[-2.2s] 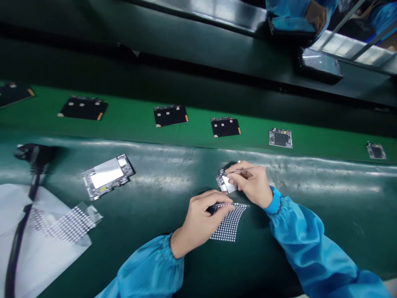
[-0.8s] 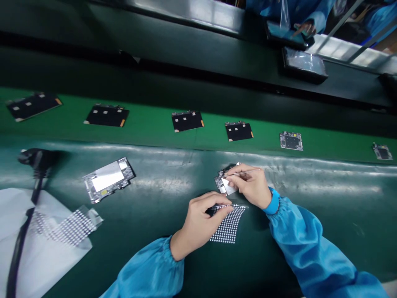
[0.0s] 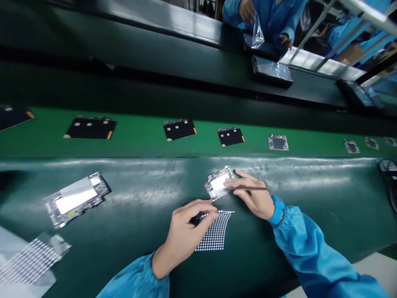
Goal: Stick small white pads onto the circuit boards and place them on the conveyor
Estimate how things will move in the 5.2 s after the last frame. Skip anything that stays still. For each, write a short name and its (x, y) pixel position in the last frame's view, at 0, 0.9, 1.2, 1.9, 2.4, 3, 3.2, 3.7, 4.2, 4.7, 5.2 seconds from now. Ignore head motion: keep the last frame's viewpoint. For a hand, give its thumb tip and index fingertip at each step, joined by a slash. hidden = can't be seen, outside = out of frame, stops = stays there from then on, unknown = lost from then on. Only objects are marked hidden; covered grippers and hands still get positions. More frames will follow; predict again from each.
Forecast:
metal tweezers: (248, 188) (232, 142) (259, 134) (249, 189) (243, 191) (242, 189) (235, 168) (227, 158) (226, 168) (229, 168) (238, 147)
circuit board with silver shield: (220, 183) (279, 143) stops
circuit board with silver shield: (231, 137) (237, 134) (238, 142) (215, 178) (215, 178) (215, 178) (215, 178) (215, 178) (215, 178) (215, 178) (256, 148)
right hand: (236, 191)/(230, 187) (229, 142)/(239, 139) (253, 137)/(251, 147) (240, 195)/(235, 194) (235, 197)/(233, 198) (234, 195)/(234, 195) (224, 174)/(224, 174) (213, 163)/(216, 162) (215, 170)/(212, 172) (219, 169)/(216, 170) (269, 152)/(260, 150)

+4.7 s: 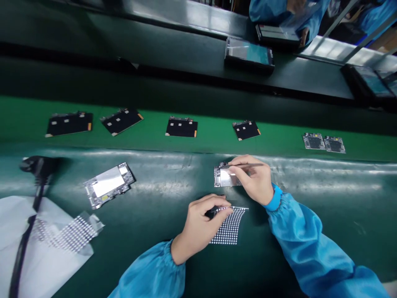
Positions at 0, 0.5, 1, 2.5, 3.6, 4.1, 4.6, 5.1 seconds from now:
metal tweezers: (244, 166) (254, 145) (260, 130) (255, 191) (241, 172) (239, 175) (254, 186) (258, 131)
circuit board with silver shield: (228, 175) (273, 146) hidden (341, 145) stops
circuit board with silver shield: (246, 130) (246, 130) (267, 118) (231, 179) (231, 179) (231, 179) (232, 180) (269, 144)
right hand: (235, 166)/(232, 167) (287, 152)/(276, 148) (267, 127)/(267, 131) (244, 196)/(246, 205) (229, 178)/(227, 179) (227, 180)/(226, 180) (243, 190)/(241, 191) (265, 133)/(255, 132)

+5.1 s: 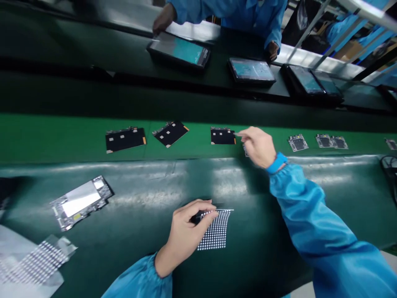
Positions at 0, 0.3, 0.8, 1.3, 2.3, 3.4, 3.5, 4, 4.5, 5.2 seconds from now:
metal tweezers: (239, 135) (218, 142) (247, 176) (250, 188) (237, 195) (225, 175) (225, 175) (227, 174) (248, 173) (254, 164)
circuit board with silver shield: (246, 147) (297, 153) stops
circuit board with silver shield: (223, 137) (223, 134) (218, 178) (217, 183) (217, 183) (217, 183) (217, 183) (217, 183) (222, 180) (259, 146)
right hand: (246, 137)/(237, 136) (219, 141)/(224, 136) (234, 176)/(233, 187) (236, 202)/(233, 195) (222, 199)/(228, 204) (211, 178)/(213, 182) (212, 179)/(213, 181) (212, 178)/(214, 179) (234, 176)/(236, 174) (256, 161)/(249, 152)

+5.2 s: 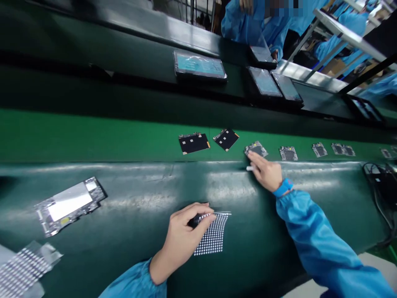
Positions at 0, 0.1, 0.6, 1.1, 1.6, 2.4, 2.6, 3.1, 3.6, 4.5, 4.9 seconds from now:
metal tweezers: (251, 168) (254, 152) (261, 153) (251, 192) (236, 202) (235, 201) (234, 202) (234, 201) (230, 166) (226, 175) (227, 173)
circuit board with silver shield: (256, 151) (265, 143) (271, 147) stops
circuit board with silver shield: (226, 138) (226, 138) (236, 163) (214, 180) stops
right hand: (252, 165)/(246, 156) (249, 153)/(247, 144) (255, 146)/(252, 162) (247, 188)/(236, 196) (225, 208)/(225, 211) (224, 209)/(226, 214) (223, 209)/(226, 214) (224, 209)/(227, 217) (216, 169)/(219, 168) (214, 177)/(215, 176) (215, 176)/(216, 176)

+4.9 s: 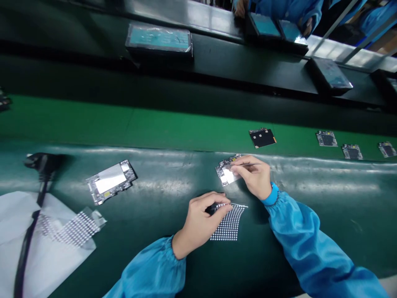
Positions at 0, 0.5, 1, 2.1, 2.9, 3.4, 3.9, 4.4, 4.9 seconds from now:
metal tweezers: (244, 165) (244, 164) (244, 164) (246, 164) (268, 159) (281, 155) (262, 189) (254, 191) (253, 191)
circuit board with silver shield: (262, 137) (262, 137) (262, 137) (262, 137) (287, 139) (254, 165) (233, 176) stops
right hand: (232, 167)/(233, 166) (231, 167)/(231, 167) (231, 166)/(231, 166) (232, 166)/(233, 166) (278, 141)/(289, 135) (270, 159)/(270, 170) (255, 193)/(245, 192) (234, 202)/(236, 202) (233, 201)/(236, 202)

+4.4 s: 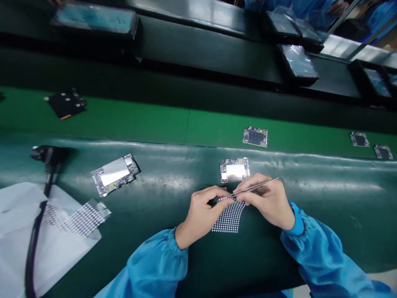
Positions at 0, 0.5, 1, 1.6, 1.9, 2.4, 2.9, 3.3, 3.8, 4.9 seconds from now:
metal tweezers: (256, 185) (254, 185) (250, 155) (247, 155) (246, 162) (244, 162) (244, 161) (243, 162) (263, 161) (246, 191)
circuit board with silver shield: (234, 171) (234, 171) (234, 171) (234, 171) (234, 171) (234, 171) (234, 171) (234, 171) (235, 169) (257, 132)
left hand: (233, 197)/(233, 200) (232, 197)/(232, 200) (232, 198)/(232, 199) (231, 198)/(231, 199) (231, 198)/(232, 199) (231, 198)/(231, 200) (231, 198)/(231, 199) (230, 197)/(231, 198) (230, 198)/(231, 199) (224, 192)/(226, 192)
right hand: (235, 196)/(238, 195) (234, 194)/(238, 196) (236, 158)/(241, 158) (231, 159)/(235, 160) (231, 165)/(233, 164) (231, 163)/(233, 164) (231, 162)/(233, 164) (231, 163)/(233, 165) (245, 172)/(243, 175) (240, 194)/(236, 195)

